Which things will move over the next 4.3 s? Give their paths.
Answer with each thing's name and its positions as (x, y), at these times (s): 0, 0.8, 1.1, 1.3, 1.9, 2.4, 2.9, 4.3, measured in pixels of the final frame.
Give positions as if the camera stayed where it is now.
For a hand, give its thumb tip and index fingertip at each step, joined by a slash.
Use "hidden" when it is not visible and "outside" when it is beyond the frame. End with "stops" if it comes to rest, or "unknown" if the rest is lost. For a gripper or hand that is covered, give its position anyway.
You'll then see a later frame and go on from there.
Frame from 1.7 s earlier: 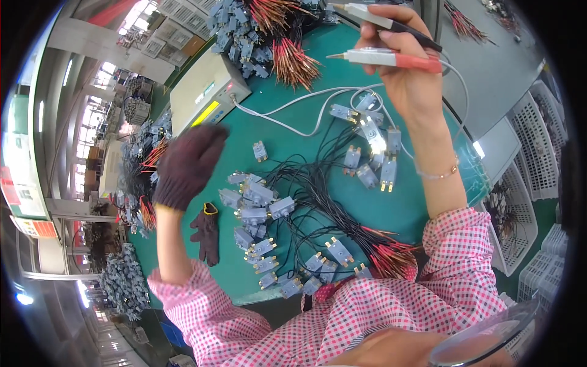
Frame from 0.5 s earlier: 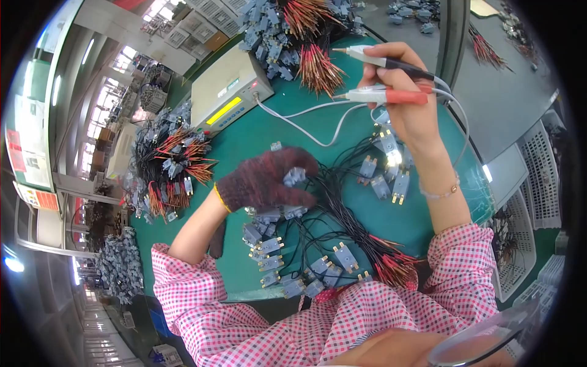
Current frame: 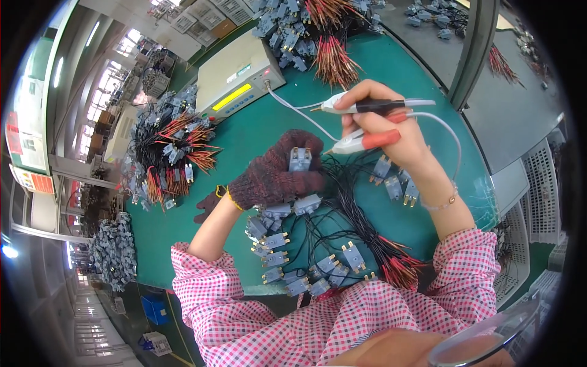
pair of red and black test clips: (365, 123) (358, 136) (352, 142) (340, 149) (335, 151) (337, 150) (369, 128) (488, 79)
grey wired switch with brass terminals: (300, 161) (298, 150) (300, 158) (305, 153) (305, 150) (311, 153) hidden hidden
left hand: (318, 187)/(315, 147) (314, 165)/(312, 138) (313, 165)/(313, 136) (291, 130)/(308, 126) (283, 124)/(312, 126) (289, 123)/(317, 126) (299, 169)/(297, 152) (419, 98)/(419, 83)
right hand: (359, 116)/(343, 107) (351, 129)/(334, 124) (348, 137)/(327, 131) (334, 147)/(319, 138) (330, 150)/(317, 143) (331, 147)/(319, 140) (363, 121)/(350, 114) (482, 65)/(476, 43)

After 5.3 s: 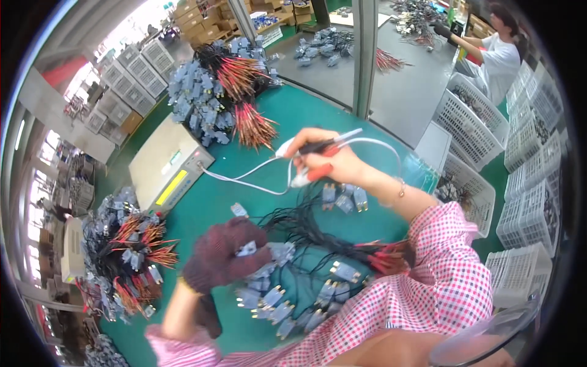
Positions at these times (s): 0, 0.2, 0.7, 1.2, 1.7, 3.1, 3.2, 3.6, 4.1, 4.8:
pair of red and black test clips: (309, 161) (298, 183) (284, 238) (274, 239) (270, 240) (260, 238) (256, 237) (258, 238) (353, 128) (343, 139)
grey wired switch with brass terminals: (247, 249) (258, 238) (255, 232) (253, 236) (259, 234) (240, 232) (234, 230) (237, 236) (275, 202) (321, 161)
left hand: (262, 258)/(261, 238) (255, 230)/(259, 221) (265, 247)/(252, 225) (265, 239)/(248, 221) (271, 238)/(255, 221) (240, 238)/(238, 215) (248, 238)/(236, 217) (248, 241)/(237, 221) (255, 264)/(256, 256) (329, 151)/(329, 145)
right hand: (305, 158)/(290, 153) (294, 184)/(276, 178) (281, 231)/(263, 234) (275, 245)/(255, 246) (278, 245)/(258, 245) (266, 243)/(249, 243) (260, 240)/(243, 242) (259, 243)/(246, 244) (348, 128)/(341, 121) (342, 138)/(336, 133)

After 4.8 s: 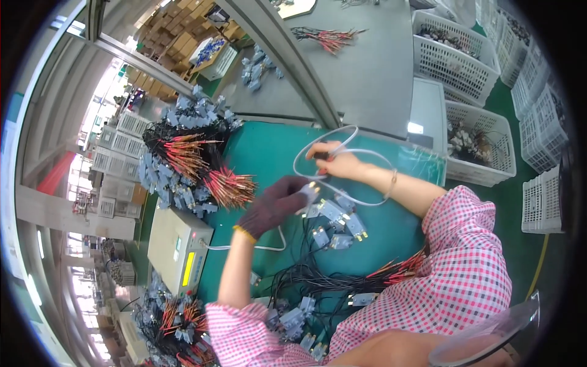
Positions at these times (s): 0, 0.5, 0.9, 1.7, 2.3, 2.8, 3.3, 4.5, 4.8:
pair of red and black test clips: (321, 162) (324, 152) (297, 217) (258, 317) (259, 319) (257, 313) (338, 123) (338, 132) (318, 154)
grey wired switch with brass terminals: hidden (277, 315) (233, 310) (243, 312) (251, 310) (250, 313) hidden hidden hidden
left hand: (305, 197)/(306, 182) (291, 317)/(279, 294) (242, 319)/(231, 287) (250, 310)/(231, 292) (261, 306)/(233, 294) (239, 318)/(229, 293) (256, 346)/(262, 334) (293, 321)/(297, 311) (246, 310)/(228, 295)
right hand: (320, 162)/(311, 159) (320, 152)/(312, 149) (293, 218)/(275, 216) (261, 317)/(245, 319) (261, 318)/(247, 323) (259, 317)/(248, 319) (330, 119)/(316, 114) (333, 131)/(325, 127) (316, 152)/(303, 152)

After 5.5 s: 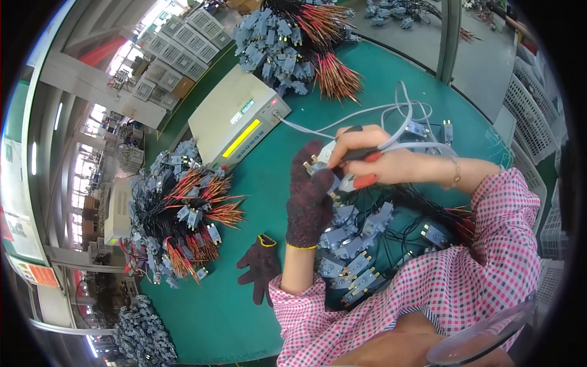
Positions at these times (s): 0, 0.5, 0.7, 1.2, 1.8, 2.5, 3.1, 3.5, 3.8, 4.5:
grey wired switch with brass terminals: (322, 173) (329, 177) (331, 183) stops
left hand: (324, 171)/(317, 145) (309, 168)/(313, 147) (307, 165)/(314, 144) (310, 165)/(315, 145) (309, 166)/(324, 146) (300, 168)/(319, 150) (300, 166)/(320, 149) (323, 169)/(319, 150) (300, 168)/(318, 149) (342, 179)/(321, 149)

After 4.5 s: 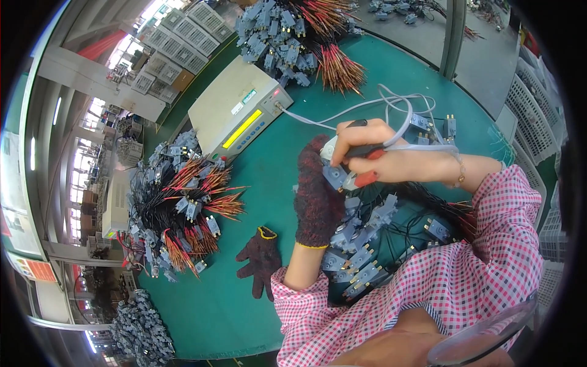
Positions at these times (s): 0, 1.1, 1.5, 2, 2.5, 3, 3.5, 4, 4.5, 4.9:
pair of red and black test clips: (352, 161) (363, 157) (364, 159) (357, 157) (357, 159) (355, 160) (354, 159) (358, 150) (478, 160) (491, 171)
left hand: (345, 168)/(324, 138) (335, 167)/(326, 140) (338, 165)/(324, 139) (330, 166)/(325, 139) (328, 165)/(324, 142) (324, 166)/(327, 140) (324, 164)/(329, 140) (325, 160)/(330, 135) (337, 210)/(336, 185) (340, 209)/(330, 172)
right hand: (357, 163)/(340, 163) (361, 158)/(351, 159) (367, 159)/(351, 158) (357, 156)/(346, 154) (356, 164)/(346, 164) (358, 164)/(345, 163) (357, 163)/(347, 162) (361, 152)/(351, 152) (476, 170)/(468, 170) (484, 176)/(478, 170)

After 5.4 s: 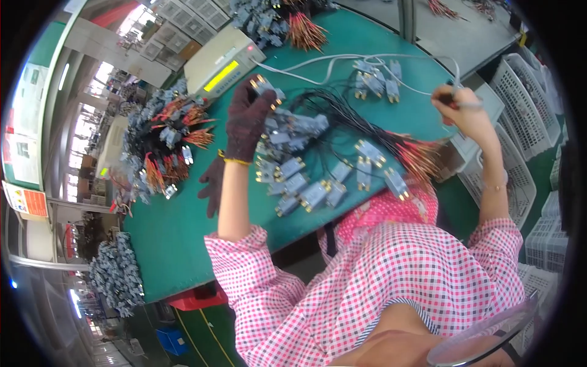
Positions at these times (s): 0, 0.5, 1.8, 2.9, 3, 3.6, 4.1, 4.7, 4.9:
pair of red and black test clips: (448, 106) (418, 84) (287, 83) (281, 82) (280, 82) (272, 86) (275, 87) (267, 87) (273, 83)
grey wired switch with brass terminals: (266, 91) (274, 95) (271, 103) (271, 104) (272, 104) (270, 104) (263, 101) (264, 103) (267, 99)
left hand: (271, 92)/(261, 77) (274, 95)/(272, 77) (282, 115)/(271, 86) (283, 115)/(271, 85) (283, 113)/(272, 85) (284, 113)/(273, 84) (272, 106)/(268, 83) (276, 106)/(269, 85) (276, 103)/(271, 82)
right hand: (437, 109)/(439, 105) (408, 87)/(396, 74) (289, 97)/(276, 92) (284, 93)/(271, 88) (284, 90)/(271, 86) (273, 97)/(264, 93) (277, 98)/(266, 94) (271, 97)/(259, 94) (274, 96)/(262, 95)

